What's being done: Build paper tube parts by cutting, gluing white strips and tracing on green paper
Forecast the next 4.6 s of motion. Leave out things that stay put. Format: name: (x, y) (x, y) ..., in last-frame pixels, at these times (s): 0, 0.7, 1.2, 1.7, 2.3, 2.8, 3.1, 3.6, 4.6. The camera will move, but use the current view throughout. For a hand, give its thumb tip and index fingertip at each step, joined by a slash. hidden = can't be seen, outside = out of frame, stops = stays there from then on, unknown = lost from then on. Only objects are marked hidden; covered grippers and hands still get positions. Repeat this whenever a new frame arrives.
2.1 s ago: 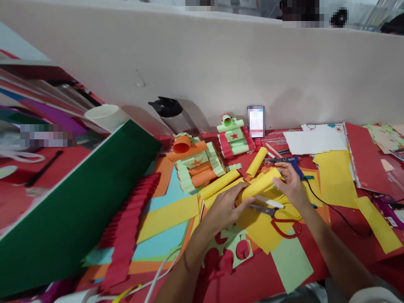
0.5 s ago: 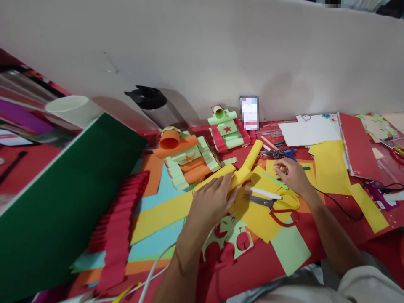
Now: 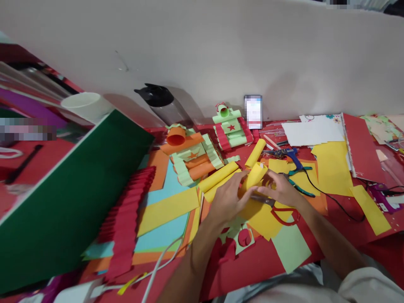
yellow paper tube: (255, 177) (265, 177) (265, 175) (260, 175) (268, 180) stops
left hand: (252, 185)/(249, 173) (255, 185)/(256, 174) (234, 195)/(240, 192) (195, 234)/(188, 214) (182, 233)/(184, 212) (180, 236)/(184, 226) (176, 238)/(174, 224) (178, 235)/(179, 233) (178, 248)/(182, 237)
right hand: (256, 189)/(255, 180) (263, 176)/(263, 163) (263, 183)/(260, 169) (260, 183)/(256, 179) (209, 232)/(207, 225) (207, 232)/(196, 231) (206, 232)/(195, 228) (188, 231)/(187, 227) (187, 230)/(187, 227)

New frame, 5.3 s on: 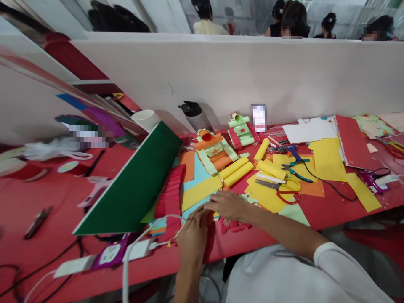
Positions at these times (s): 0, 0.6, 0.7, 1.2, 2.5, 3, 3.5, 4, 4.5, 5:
yellow paper tube: (239, 173) (239, 173) (239, 173) (239, 173) (239, 173) (239, 173) (239, 173) (239, 173) (239, 173) (247, 171)
bright green paper sheet: hidden hidden hidden (212, 197) (208, 193) (196, 208) (271, 172) (280, 185) (283, 179) (293, 171)
right hand: (212, 207)/(208, 207) (212, 208)/(210, 208) (212, 208)/(210, 209) (213, 208)/(207, 209) (215, 200)/(211, 205) (227, 168)/(231, 163) (289, 132)/(291, 131) (289, 148)/(289, 147) (294, 151)/(294, 147) (305, 144)/(304, 141)

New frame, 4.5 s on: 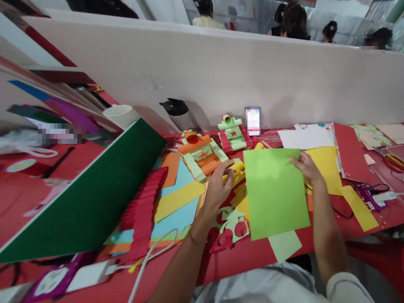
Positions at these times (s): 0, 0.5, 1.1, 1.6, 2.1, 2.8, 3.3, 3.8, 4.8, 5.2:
yellow paper tube: (256, 179) (256, 179) (256, 179) (256, 179) (256, 179) (256, 179) (256, 179) (251, 173) (236, 147) (239, 142)
yellow paper tube: (236, 178) (236, 180) (231, 174) (213, 172) (216, 175) (220, 183) (223, 194) (226, 196) stops
bright green paper sheet: (275, 192) (287, 183) (278, 183) (269, 199) (275, 188) (256, 225) (256, 230) (256, 235) stops
left hand: (233, 171)/(234, 163) (236, 186)/(238, 177) (236, 177)/(231, 167) (219, 168)/(214, 164) (217, 165)/(219, 164) (228, 169)/(232, 164) (238, 189)/(238, 178) (243, 191)/(240, 182) (244, 190)/(241, 184) (245, 190)/(242, 186)
right hand: (289, 160)/(289, 156) (301, 153)/(300, 149) (293, 156)/(292, 151) (277, 169)/(276, 151) (286, 159)/(287, 141) (269, 176)/(266, 169) (267, 181)/(264, 174) (258, 178)/(258, 170) (254, 148)/(246, 146) (261, 172)/(257, 172)

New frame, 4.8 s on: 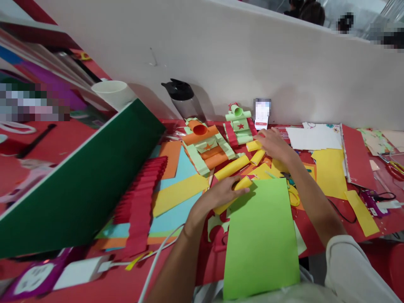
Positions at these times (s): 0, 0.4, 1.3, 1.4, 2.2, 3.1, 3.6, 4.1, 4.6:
yellow paper tube: (234, 194) (235, 194) (236, 192) (236, 192) (237, 192) (238, 191) (238, 191) (240, 178) (236, 170)
bright green paper sheet: (261, 237) (261, 237) (261, 237) (261, 237) (261, 237) (261, 237) (261, 237) (261, 237) (267, 225)
left hand: (251, 188)/(246, 181) (252, 189)/(247, 183) (251, 188)/(245, 187) (251, 188)/(245, 188) (253, 189)/(248, 185) (254, 186)/(249, 181) (254, 186)/(250, 182) (254, 173)/(247, 171) (244, 164)/(241, 157)
right hand: (263, 145)/(254, 141) (268, 170)/(263, 170) (254, 174)/(247, 171) (257, 172)/(249, 170) (270, 174)/(269, 171) (286, 183)/(284, 171) (293, 175)/(289, 166) (287, 177)/(284, 172) (280, 176)/(279, 178)

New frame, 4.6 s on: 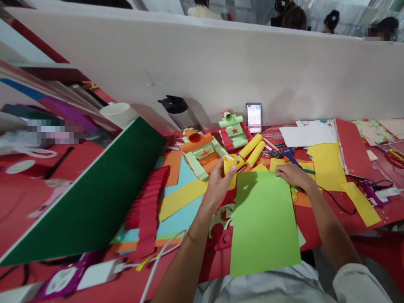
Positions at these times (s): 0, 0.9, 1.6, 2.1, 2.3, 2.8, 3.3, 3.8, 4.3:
yellow paper tube: (230, 171) (241, 170) (243, 170) (241, 171) (240, 170) (238, 171) stops
bright green paper sheet: (264, 221) (269, 212) stops
left hand: (236, 165)/(235, 159) (245, 177)/(245, 167) (239, 177)/(246, 170) (242, 176)/(240, 165) (243, 177)/(240, 165) (243, 177)/(240, 167) (243, 177)/(239, 170) stops
right hand: (276, 174)/(276, 176) (258, 174)/(252, 165) (247, 179)/(242, 170) (248, 180)/(242, 170) (248, 180)/(241, 172) (288, 158)/(291, 154) (294, 155)/(297, 152) (293, 156)/(295, 153) (291, 156)/(293, 153)

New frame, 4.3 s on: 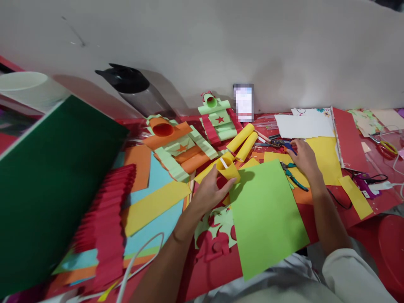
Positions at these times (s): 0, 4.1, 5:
right hand: (288, 149)/(289, 146) (272, 175)/(266, 170) (251, 204)/(241, 184)

